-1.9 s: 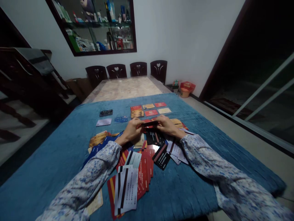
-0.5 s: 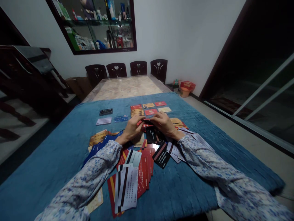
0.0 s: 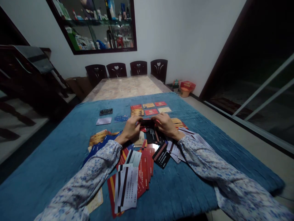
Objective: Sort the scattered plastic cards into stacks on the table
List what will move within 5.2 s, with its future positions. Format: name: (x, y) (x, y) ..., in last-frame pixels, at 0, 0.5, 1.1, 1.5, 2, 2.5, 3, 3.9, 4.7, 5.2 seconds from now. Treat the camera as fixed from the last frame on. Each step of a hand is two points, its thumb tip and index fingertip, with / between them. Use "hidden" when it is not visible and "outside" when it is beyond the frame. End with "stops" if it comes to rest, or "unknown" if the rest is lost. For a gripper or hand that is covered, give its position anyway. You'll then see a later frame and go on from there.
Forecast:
black card with white text: (147, 123) (146, 121) (147, 120) (147, 121) (146, 123) (139, 123) (123, 123) (104, 115) (100, 110) (101, 110)
left hand: (139, 123)/(143, 121) (137, 125)/(142, 118) (139, 126)/(143, 116) (140, 126)/(144, 118) (140, 128)/(143, 121) (134, 129)/(137, 123) (122, 129)/(125, 122) (107, 123)/(110, 116) (102, 117)/(104, 113) (102, 117)/(105, 114)
right hand: (154, 121)/(150, 120) (155, 123)/(149, 117) (152, 125)/(149, 115) (153, 125)/(149, 118) (153, 127)/(151, 120) (148, 128)/(146, 121) (135, 127)/(134, 120) (119, 120)/(121, 116) (113, 115)/(113, 112) (114, 115)/(114, 113)

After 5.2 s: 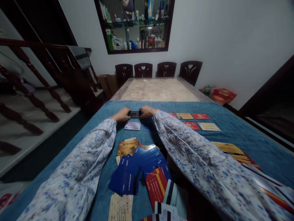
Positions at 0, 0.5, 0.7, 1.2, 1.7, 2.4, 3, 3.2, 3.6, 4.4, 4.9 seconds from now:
left hand: (129, 117)/(131, 114) (128, 118)/(131, 117) (128, 118)/(131, 117) (127, 118)/(132, 116) (126, 117)/(132, 116) (125, 118)/(131, 111) (135, 113)/(135, 115) (140, 115)/(139, 118) (150, 122)/(151, 125) (175, 135)/(177, 138) (184, 140)/(189, 140)
right hand: (141, 118)/(140, 115) (141, 119)/(139, 115) (141, 119)/(139, 116) (140, 120)/(139, 114) (140, 119)/(138, 115) (141, 119)/(140, 113) (145, 114)/(145, 114) (148, 116)/(148, 116) (159, 119)/(158, 118) (194, 129)/(190, 128) (200, 134)/(197, 133)

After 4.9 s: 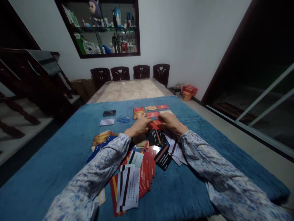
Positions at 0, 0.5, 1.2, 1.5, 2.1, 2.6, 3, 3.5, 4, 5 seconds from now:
left hand: (148, 126)/(153, 126) (148, 128)/(159, 126) (147, 130)/(153, 128) (150, 128)/(153, 129) (151, 126)/(154, 126) (150, 125)/(153, 125) (152, 127)/(154, 127) (149, 127)/(150, 127) (146, 125)/(148, 126) (141, 122)/(149, 119)
right hand: (159, 120)/(159, 120) (161, 123)/(160, 124) (155, 125)/(156, 125) (155, 127)/(158, 125) (156, 125)/(157, 124) (154, 126)/(155, 122) (154, 126)/(154, 120) (155, 126)/(156, 125) (156, 125)/(154, 125) (156, 123)/(151, 117)

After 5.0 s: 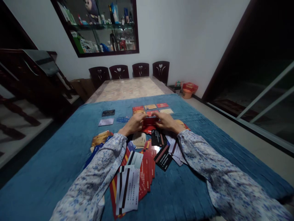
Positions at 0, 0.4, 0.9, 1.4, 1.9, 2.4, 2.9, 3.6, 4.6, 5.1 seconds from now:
red card: (150, 121) (149, 120) (149, 119) (149, 119) (149, 119) (148, 119) (144, 116) (138, 108) stops
left hand: (140, 122)/(148, 118) (141, 121)/(148, 118) (143, 123)/(149, 116) (143, 124)/(147, 116) (143, 125)/(147, 115) (142, 124)/(145, 117) (139, 121)/(141, 116) (133, 114)/(134, 111) (133, 111)/(136, 109) (132, 111)/(137, 111)
right hand: (156, 122)/(151, 116) (154, 120)/(152, 114) (154, 120)/(151, 116) (154, 122)/(150, 116) (154, 124)/(150, 116) (154, 123)/(150, 117) (151, 120)/(149, 117) (144, 112)/(143, 110) (143, 109)/(140, 108) (144, 109)/(140, 109)

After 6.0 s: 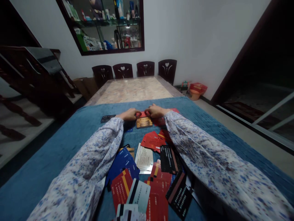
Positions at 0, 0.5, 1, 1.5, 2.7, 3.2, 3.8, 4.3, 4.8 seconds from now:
left hand: (136, 118)/(141, 116) (136, 117)/(141, 116) (135, 117)/(141, 116) (138, 115)/(140, 116) (170, 134)/(170, 134) (182, 137)/(181, 140) (181, 136)/(180, 140) (181, 136)/(180, 139) (178, 133)/(181, 136)
right hand: (149, 115)/(145, 114) (149, 115)/(145, 114) (149, 115)/(145, 114) (153, 113)/(150, 112) (186, 125)/(183, 127) (192, 134)/(187, 134) (191, 137)/(187, 136) (190, 139)/(187, 135) (194, 132)/(188, 133)

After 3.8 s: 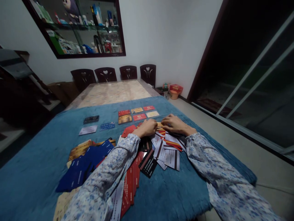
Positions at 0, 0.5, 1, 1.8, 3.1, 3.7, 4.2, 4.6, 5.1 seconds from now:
gold card: (159, 125) (159, 125) (159, 124) (160, 122) (159, 121) (157, 120) (148, 114) (141, 110) (137, 109)
left hand: (155, 127)/(156, 131) (156, 128)/(156, 130) (153, 125)/(156, 127) (151, 124)/(157, 120) (151, 124)/(156, 117) (151, 125)/(152, 122) (143, 120)/(142, 118) (137, 115)/(136, 113) (134, 114)/(133, 112)
right hand: (162, 127)/(161, 127) (162, 128)/(160, 127) (165, 123)/(161, 124) (165, 120)/(160, 118) (163, 124)/(160, 116) (161, 125)/(159, 117) (155, 118)/(153, 115) (147, 112)/(145, 111) (142, 111)/(141, 110)

